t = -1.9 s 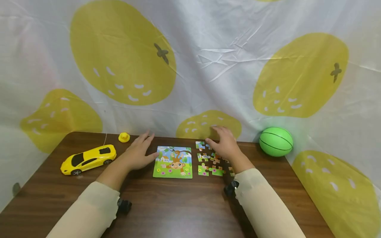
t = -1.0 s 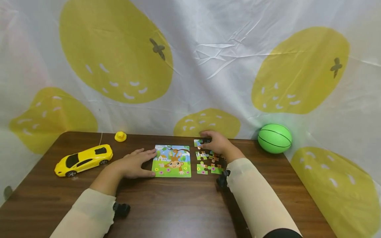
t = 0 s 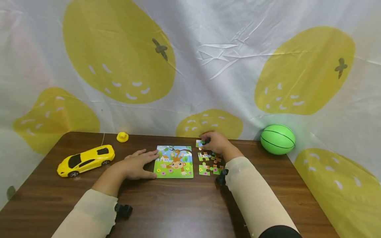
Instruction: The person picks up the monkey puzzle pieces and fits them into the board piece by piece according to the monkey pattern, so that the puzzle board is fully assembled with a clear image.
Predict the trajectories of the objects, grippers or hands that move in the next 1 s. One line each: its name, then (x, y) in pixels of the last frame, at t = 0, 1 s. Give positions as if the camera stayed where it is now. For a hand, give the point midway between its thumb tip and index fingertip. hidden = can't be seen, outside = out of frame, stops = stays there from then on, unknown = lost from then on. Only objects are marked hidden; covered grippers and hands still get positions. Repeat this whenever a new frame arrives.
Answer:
sky and leaves corner puzzle piece: (201, 143) (173, 148)
right hand: (202, 141) (177, 146)

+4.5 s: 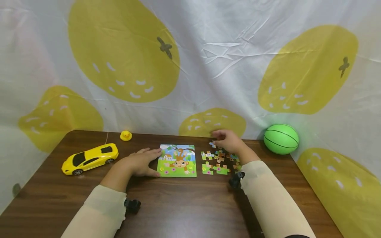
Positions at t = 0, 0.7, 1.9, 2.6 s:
blue puzzle piece with monkey tail: (214, 144) (215, 143) (213, 142) (195, 146)
right hand: (213, 137) (218, 141) (214, 138) (198, 141)

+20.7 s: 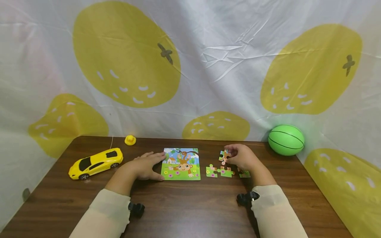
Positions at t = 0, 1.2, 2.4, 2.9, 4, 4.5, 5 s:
orange monkey body puzzle piece: (225, 157) (187, 159) (182, 161) stops
right hand: (226, 152) (190, 150) (183, 157) (183, 157) (195, 150) (217, 150) (233, 152)

